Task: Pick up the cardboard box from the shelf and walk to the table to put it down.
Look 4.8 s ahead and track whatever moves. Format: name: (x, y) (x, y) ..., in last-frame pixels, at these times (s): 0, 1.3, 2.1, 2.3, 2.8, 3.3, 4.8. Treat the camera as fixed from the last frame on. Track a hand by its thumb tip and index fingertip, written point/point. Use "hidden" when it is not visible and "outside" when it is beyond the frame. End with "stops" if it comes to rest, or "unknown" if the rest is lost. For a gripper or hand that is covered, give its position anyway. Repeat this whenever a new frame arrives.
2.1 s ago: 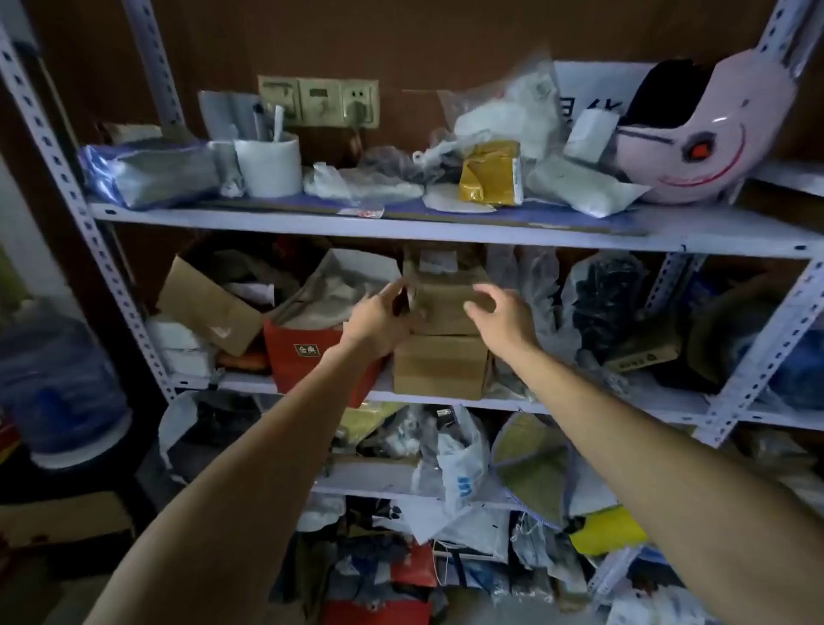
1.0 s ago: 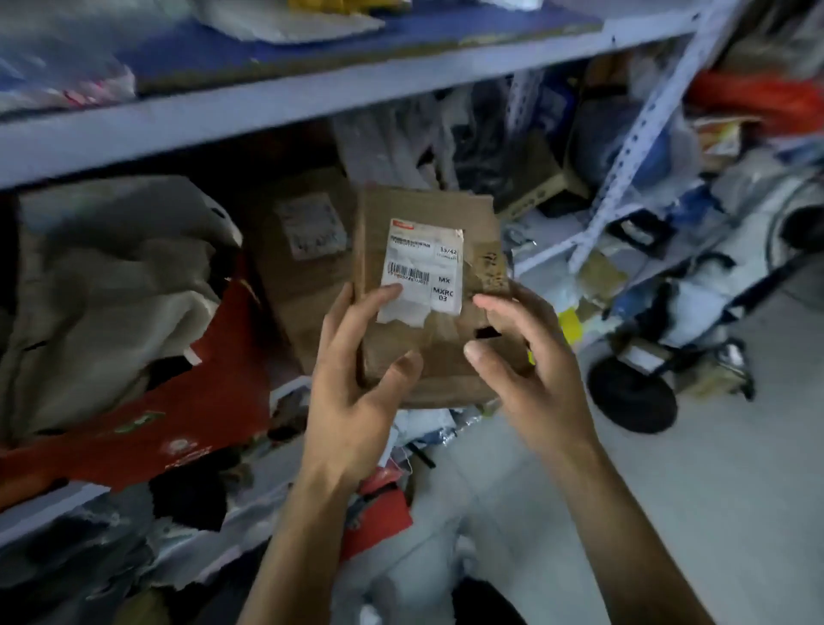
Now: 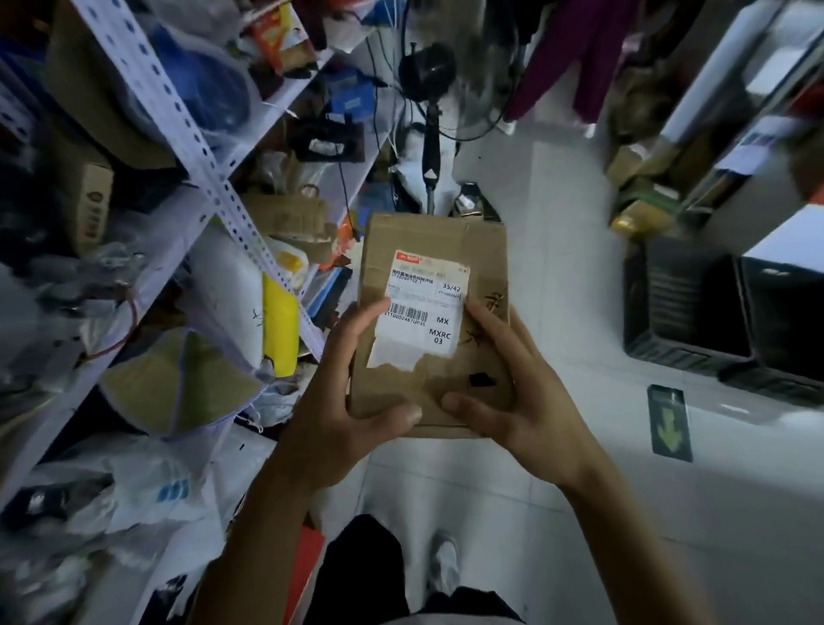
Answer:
taped cardboard box with white label: (431, 322) outside outside outside outside outside outside
left hand: (414, 407)/(395, 303) outside outside outside outside outside outside
right hand: (446, 398)/(469, 298) outside outside outside outside outside outside

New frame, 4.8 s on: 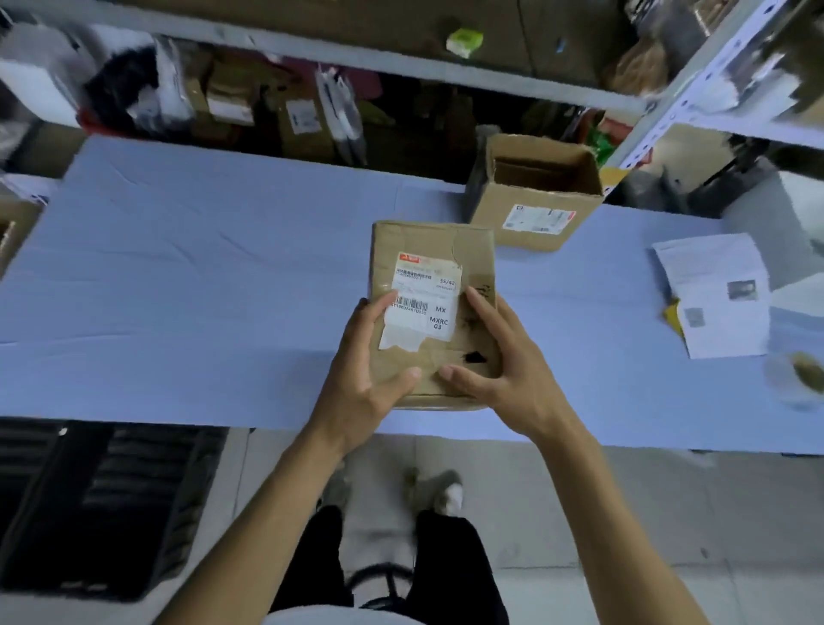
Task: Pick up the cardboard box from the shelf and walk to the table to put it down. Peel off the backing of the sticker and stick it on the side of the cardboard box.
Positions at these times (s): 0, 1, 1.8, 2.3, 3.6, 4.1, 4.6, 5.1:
taped cardboard box with white label: (433, 313) (411, 398) (357, 346) (347, 291) (356, 288) stops
yellow and red fragile sticker: hidden hidden hidden (434, 315) (439, 302) (444, 302) (445, 302) (436, 313)
left hand: (418, 371)/(400, 296) (394, 412)/(375, 378) (345, 384)/(323, 331) (315, 321)/(300, 283) (428, 299)/(429, 285) (433, 302)/(431, 288) (442, 296)/(432, 279) (441, 305)/(442, 302)
right hand: (442, 366)/(468, 285) (411, 424)/(424, 361) (375, 371)/(390, 317) (380, 311)/(382, 277) (441, 296)/(451, 296) (454, 290)/(456, 300) (459, 290)/(454, 301) (449, 297)/(441, 300)

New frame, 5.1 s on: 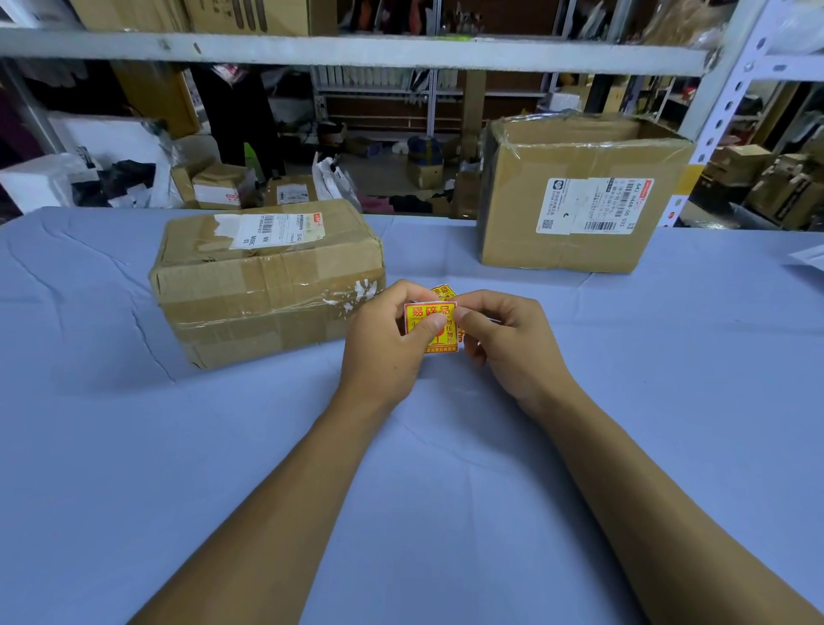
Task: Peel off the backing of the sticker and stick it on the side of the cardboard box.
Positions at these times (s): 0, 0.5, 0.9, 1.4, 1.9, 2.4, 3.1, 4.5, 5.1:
left hand: (443, 316)/(442, 307) (439, 315)/(443, 301) (441, 317)/(437, 314) (441, 321)/(448, 319) (432, 323)/(443, 324) (433, 327)/(443, 322) (435, 319)/(451, 313) stops
right hand: (460, 310)/(444, 317) (462, 311)/(451, 319) (461, 322)/(449, 328) (459, 320)/(449, 325) (455, 326)/(442, 332) (452, 326)/(439, 333) (456, 322)/(443, 330) (455, 319)/(444, 333) (455, 322)/(448, 337)

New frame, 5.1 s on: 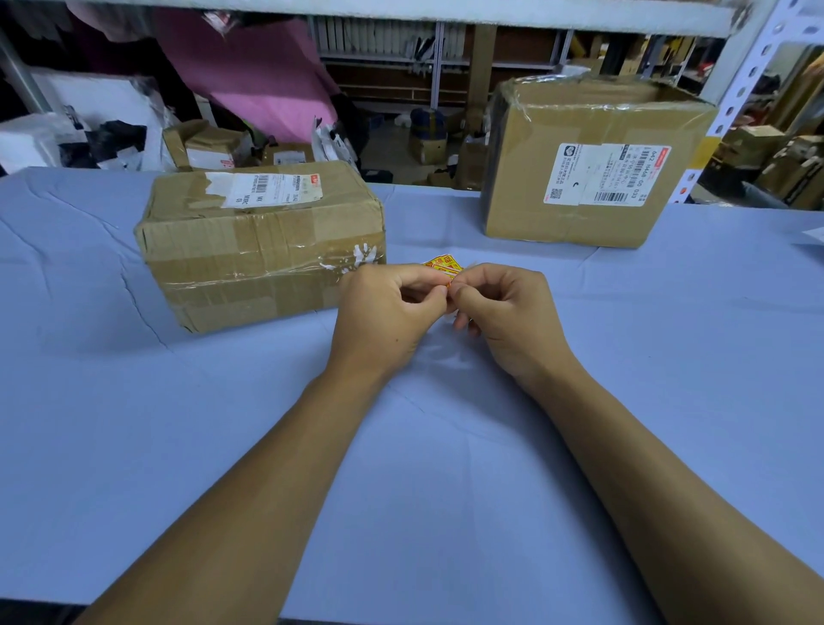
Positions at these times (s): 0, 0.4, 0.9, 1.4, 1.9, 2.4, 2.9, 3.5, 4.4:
yellow and red fragile sticker: (448, 287) (447, 285) (446, 286) (445, 286) (444, 285) (432, 296) (431, 306) (431, 304) (429, 299)
white sticker backing paper: hidden hidden hidden hidden hidden (444, 299) (471, 305) hidden hidden
left hand: (434, 289)/(455, 282) (435, 287)/(457, 280) (433, 288)/(455, 280) (436, 288)/(448, 280) (433, 285)/(448, 283) (426, 280)/(433, 283) (410, 304)/(424, 303) (398, 301)/(412, 296) (402, 291)/(406, 290)
right hand: (457, 290)/(449, 305) (455, 287)/(445, 301) (455, 285)/(444, 300) (455, 288)/(448, 300) (452, 286)/(448, 304) (457, 293)/(454, 305) (505, 305)/(497, 313) (466, 302)/(476, 313) (456, 301)/(454, 317)

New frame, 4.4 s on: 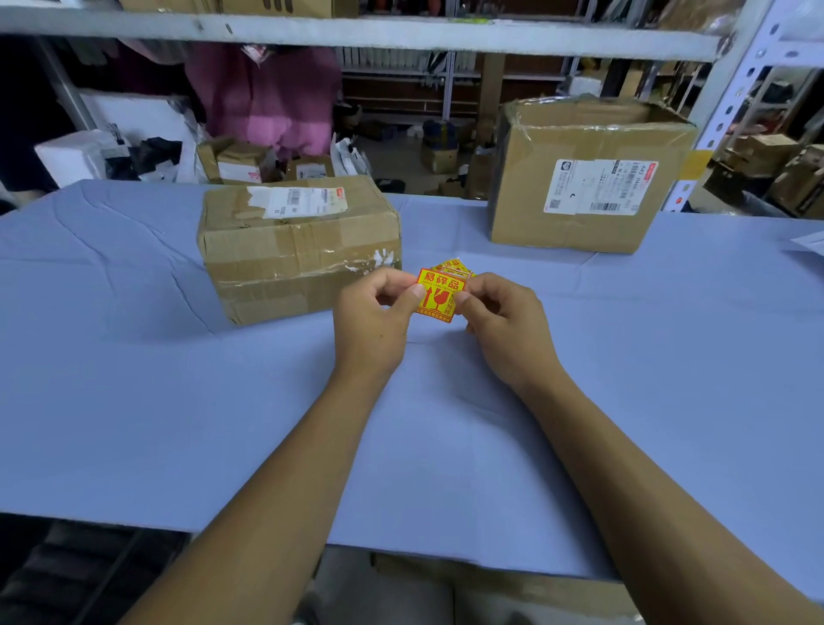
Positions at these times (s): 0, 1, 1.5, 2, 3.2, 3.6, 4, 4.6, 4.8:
yellow and red fragile sticker: (439, 295) (363, 276) stops
left hand: (415, 288)/(420, 287) (343, 264)/(344, 272) (346, 263)/(329, 271) (346, 264)/(326, 277) (353, 261)/(321, 215) (358, 294)/(322, 217) (368, 291)/(320, 216) (338, 250)/(322, 211) (337, 250)/(324, 212)
right hand: (463, 297)/(460, 311) (378, 263)/(381, 271) (377, 259)/(383, 273) (375, 257)/(391, 279) (368, 276)/(382, 205) (374, 294)/(379, 208) (364, 291)/(379, 207) (375, 258)/(380, 208) (372, 260)/(380, 208)

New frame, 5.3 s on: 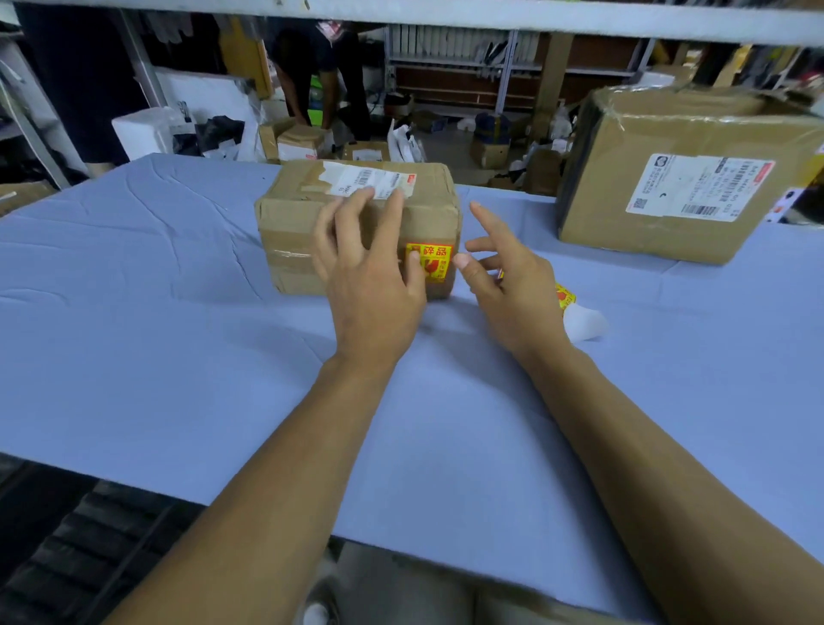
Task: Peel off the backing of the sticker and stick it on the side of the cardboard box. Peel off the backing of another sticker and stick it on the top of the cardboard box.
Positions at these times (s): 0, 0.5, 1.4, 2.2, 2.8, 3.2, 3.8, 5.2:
white sticker backing paper: (585, 323) (585, 322) (594, 333) (599, 326) (613, 347) (719, 431) (741, 57) hidden
left hand: (411, 253)/(397, 196) (582, 318)/(564, 306) (569, 318)/(575, 309) (589, 307)/(583, 338) (628, 348)/(603, 352) (712, 423)/(699, 446) (726, 61)/(722, 52) (307, 95)/(308, 111)
right hand: (460, 253)/(472, 206) (600, 325)/(585, 326) (595, 333)/(607, 333) (596, 332)/(597, 326) (625, 344)/(619, 370) (719, 430)/(705, 476) (791, 96)/(764, 131) (482, 100)/(463, 129)

